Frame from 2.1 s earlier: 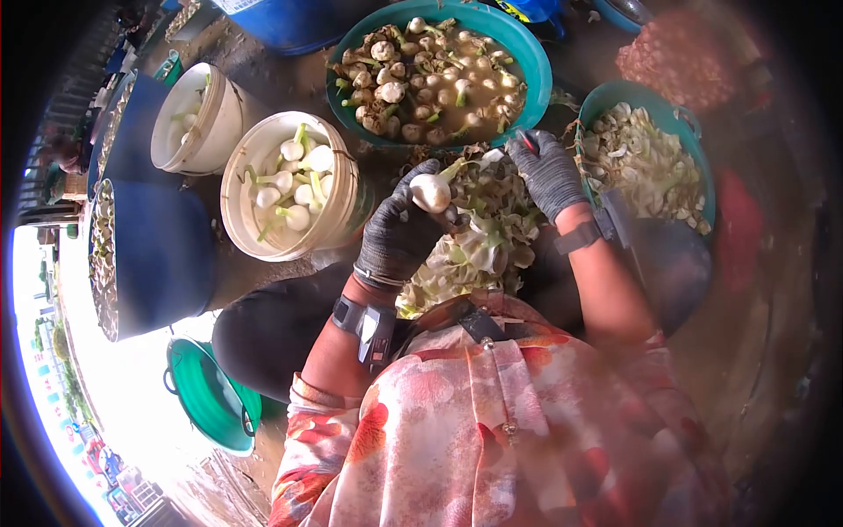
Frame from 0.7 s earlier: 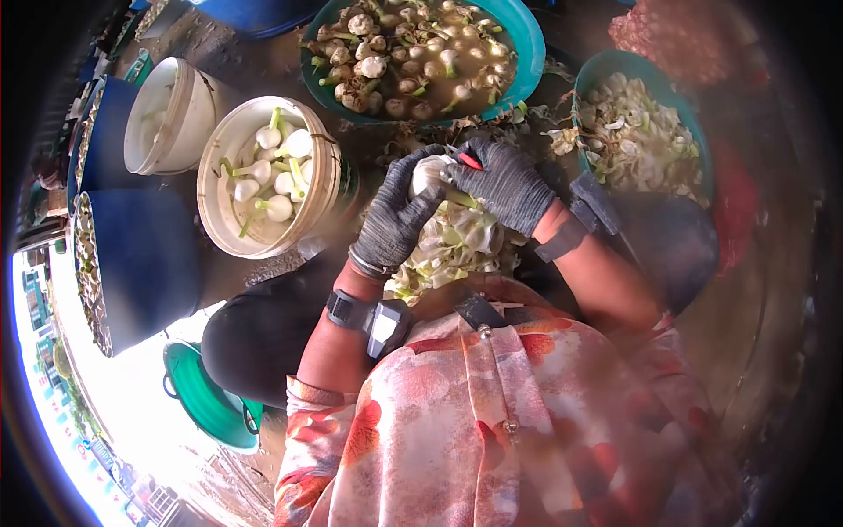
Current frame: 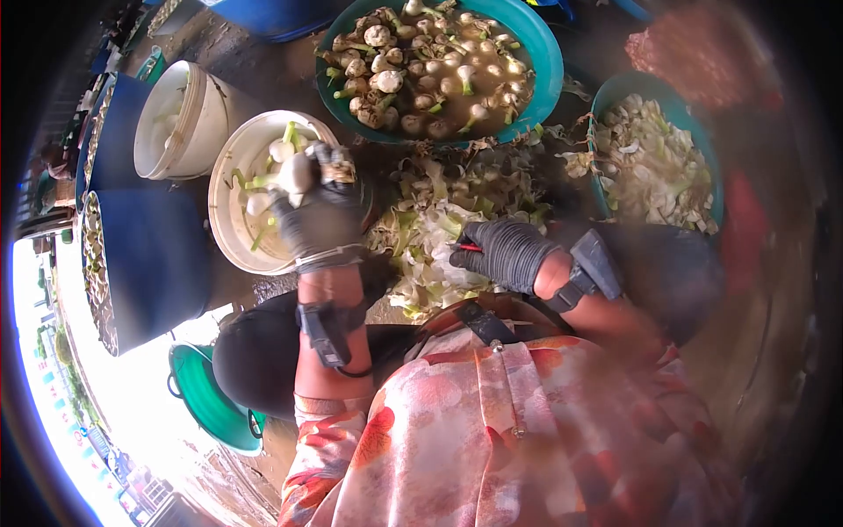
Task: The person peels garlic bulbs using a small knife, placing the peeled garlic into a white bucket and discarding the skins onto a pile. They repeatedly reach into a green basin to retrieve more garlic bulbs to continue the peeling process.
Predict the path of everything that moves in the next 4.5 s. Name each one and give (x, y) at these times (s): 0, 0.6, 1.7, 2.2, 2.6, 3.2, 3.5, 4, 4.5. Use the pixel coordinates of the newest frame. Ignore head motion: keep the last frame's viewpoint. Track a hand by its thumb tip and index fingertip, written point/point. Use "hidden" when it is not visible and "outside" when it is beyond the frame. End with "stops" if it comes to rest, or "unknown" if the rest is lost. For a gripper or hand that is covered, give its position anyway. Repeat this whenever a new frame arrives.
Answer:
small red-handled knife: (468, 246) hidden (515, 172) (549, 152) (500, 210) (479, 190) (474, 203) (458, 209) (473, 224)
garlic bulb with green stem: hidden hidden (475, 184) (440, 208) (456, 216) (456, 216) (437, 217) (415, 215) hidden
left hand: (278, 185)/(305, 147) (481, 106)/(469, 103) (488, 208)/(471, 158) (430, 228)/(440, 175) (452, 232)/(471, 185) (470, 231)/(463, 188) (447, 226)/(437, 175) (377, 190)/(409, 172) (328, 111)/(359, 94)
right hand: (459, 258)/(474, 247) (472, 213)/(482, 212) (503, 175)/(512, 165) (533, 158)/(535, 163) (485, 216)/(487, 193) (469, 200)/(483, 189) (457, 213)/(473, 206) (437, 232)/(433, 231) (457, 237)/(478, 220)

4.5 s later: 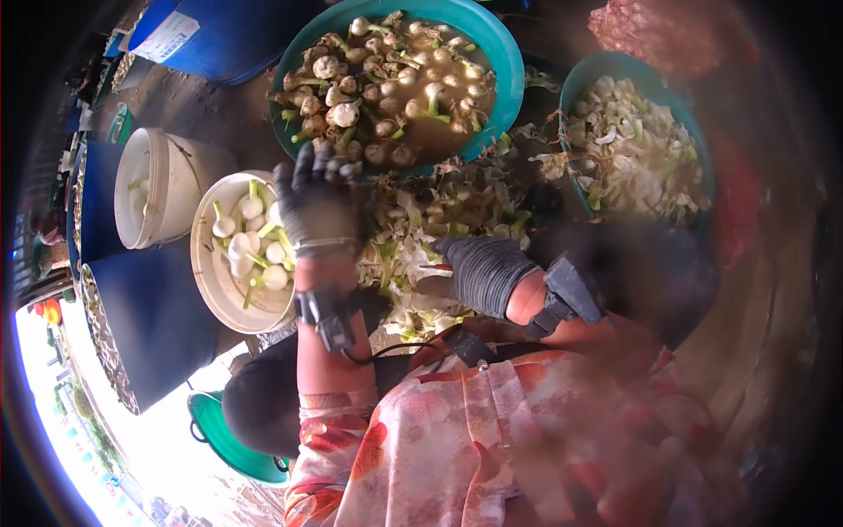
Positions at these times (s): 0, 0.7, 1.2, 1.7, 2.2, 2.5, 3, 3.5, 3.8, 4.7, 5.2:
small red-handled knife: (441, 266) (459, 215) (473, 174) (457, 242) (498, 192) (457, 249) (488, 173) (443, 239) (446, 244) (437, 248) (483, 177)
small garlic bulb: hidden (452, 124) (429, 187) (424, 254) (418, 272) (415, 256) (396, 256) (386, 271) (394, 257) (404, 259) (395, 259)
left hand: (280, 173)/(308, 146) (458, 135)/(462, 125) (422, 191)/(426, 168) (419, 259)/(413, 232) (403, 283)/(414, 237) (421, 264)/(410, 231) (395, 270)/(400, 226) (354, 242)/(392, 248) (377, 263)/(398, 231) (415, 271)/(404, 229) (403, 269)/(397, 234)
right hand: (425, 286)/(447, 259) (442, 225)/(452, 217) (458, 171)/(463, 164) (448, 248)/(455, 234) (471, 201)/(481, 200) (442, 258)/(450, 239) (462, 184)/(472, 185) (427, 245)/(436, 228) (426, 255)/(433, 236) (412, 260)/(429, 237) (458, 187)/(466, 184)

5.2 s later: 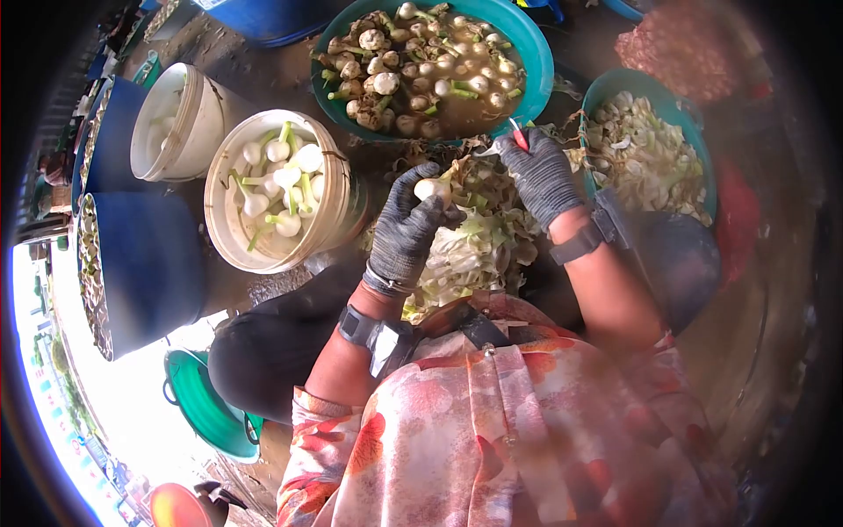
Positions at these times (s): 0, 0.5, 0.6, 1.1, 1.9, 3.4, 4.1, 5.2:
small red-handled knife: (519, 137) (472, 193) (475, 192) (469, 197) (485, 165) hidden hidden (490, 176)
small garlic bulb: (432, 191) (443, 205) (446, 208) (450, 216) (415, 193) hidden hidden hidden
left hand: (441, 198)/(436, 171) (448, 210)/(449, 181) (451, 215)/(451, 184) (458, 214)/(461, 194) (424, 192)/(418, 160) (264, 146)/(291, 113) (501, 117)/(501, 112) (462, 198)/(457, 167)
right hand: (497, 140)/(502, 143) (462, 203)/(469, 187) (464, 202)/(473, 189) (462, 204)/(474, 189) (464, 182)/(459, 186) (464, 244)/(473, 236) (479, 199)/(484, 202) (481, 179)/(488, 173)

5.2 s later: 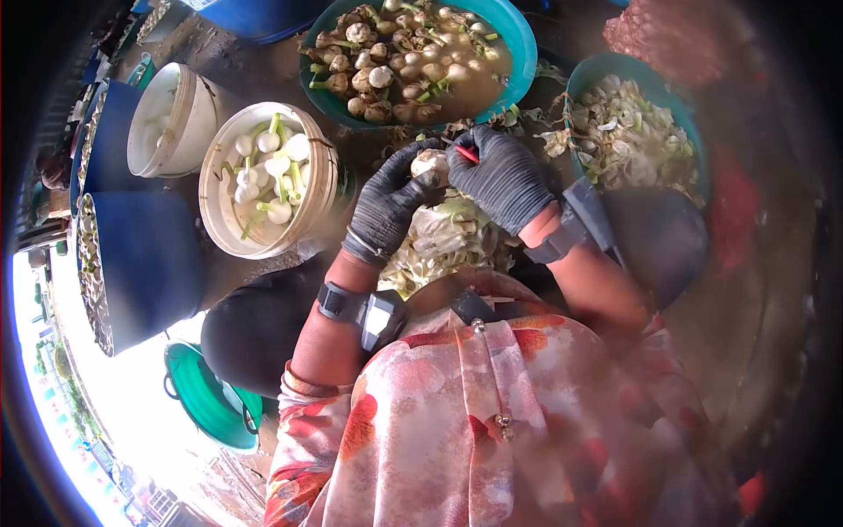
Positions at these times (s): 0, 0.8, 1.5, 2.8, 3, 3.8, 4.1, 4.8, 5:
small red-handled knife: (465, 153) (466, 201) (461, 174) hidden hidden (504, 107) (485, 135) (515, 159) (486, 193)
garlic bulb: (429, 167) (425, 207) (423, 194) hidden hidden hidden hidden hidden hidden
large garlic bulb with thick stem: hidden hidden hidden hidden hidden (453, 108) (455, 144) (432, 194) (439, 203)
left hand: (436, 173)/(433, 146) (441, 223)/(438, 171) (438, 209)/(435, 169) (409, 88)/(415, 79) (450, 103)/(454, 97) (452, 114)/(448, 96) (465, 155)/(450, 122) (421, 206)/(431, 160) (451, 219)/(442, 167)
right hand: (456, 156)/(463, 150) (454, 210)/(457, 190) (448, 179)/(460, 174) (428, 198)/(442, 195) (438, 192)/(443, 187) (488, 102)/(489, 100) (483, 136)/(490, 126) (497, 156)/(501, 143) (471, 196)/(474, 174)

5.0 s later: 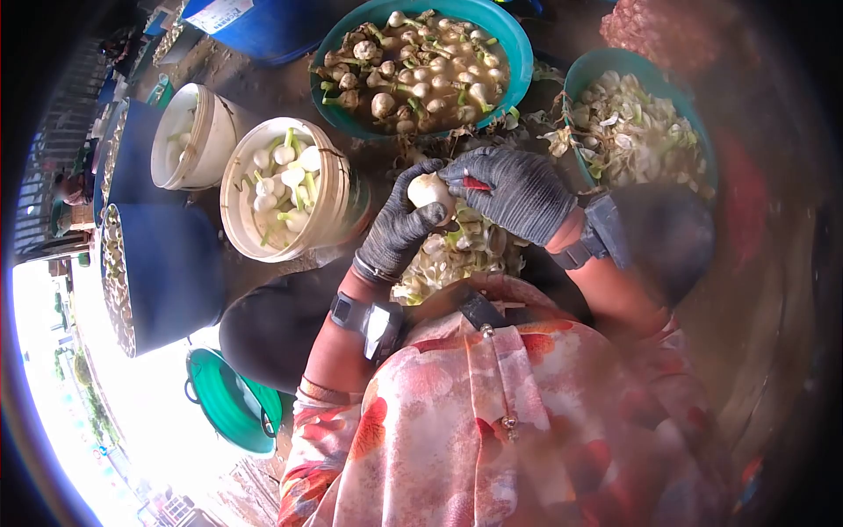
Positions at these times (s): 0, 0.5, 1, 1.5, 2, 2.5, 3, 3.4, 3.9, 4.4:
small red-handled knife: (473, 184) (470, 174) (464, 189) (449, 169) (437, 195) hidden hidden hidden hidden (442, 134)
large garlic bulb with thick stem: (431, 196) (443, 202) (429, 201) (408, 188) (383, 185) (332, 125) hidden hidden hidden (192, 116)
white garlic bulb: hidden hidden hidden hidden hidden hidden hidden hidden (462, 78) (413, 142)
left hand: (438, 208)/(435, 165) (456, 225)/(448, 173) (450, 217)/(439, 171) (419, 196)/(412, 164) (348, 177)/(384, 171) (300, 126)/(322, 113) (316, 33)/(331, 32) (493, 103)/(484, 106) (466, 97)/(461, 95) (420, 168)/(418, 139)
right hand: (458, 188)/(461, 168) (460, 182)/(469, 171) (448, 199)/(460, 187) (431, 179)/(440, 170) (422, 204)/(435, 198) (422, 223)/(436, 204) (429, 214)/(439, 206) (451, 196)/(450, 189) (464, 98)/(478, 98) (407, 161)/(419, 123)

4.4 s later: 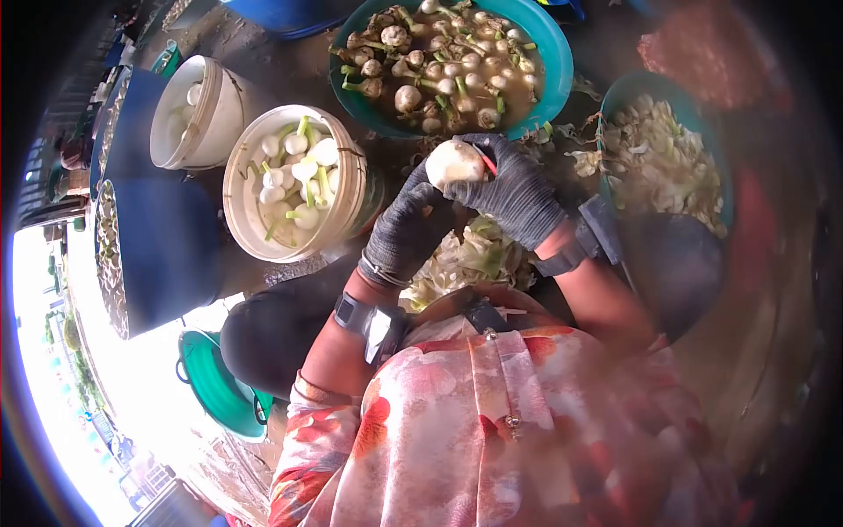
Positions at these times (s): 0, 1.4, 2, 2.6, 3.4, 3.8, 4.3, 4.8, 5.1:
small red-handled knife: (486, 161) (489, 199) (489, 214) (503, 173) (468, 223) (486, 200) (508, 171) (531, 141) (510, 172)
white garlic bulb: (453, 165) (443, 207) (454, 214) (436, 207) (276, 175) hidden hidden hidden hidden
garlic bulb: hidden hidden hidden hidden hidden hidden (494, 109) (482, 139) (476, 184)
left hand: (459, 198)/(458, 160) (429, 206)/(453, 181) (461, 230)/(471, 204) (440, 218)/(443, 172) (269, 169)/(311, 132) (491, 110)/(490, 99) (500, 109)/(497, 104) (482, 148)/(477, 119) (482, 195)/(474, 156)
right hand: (445, 187)/(460, 142) (478, 202)/(476, 175) (481, 221)/(486, 206) (487, 182)/(482, 168) (457, 229)/(471, 219) (462, 222)/(469, 219) (484, 182)/(488, 176) (517, 136)/(519, 131) (504, 174)/(514, 167)

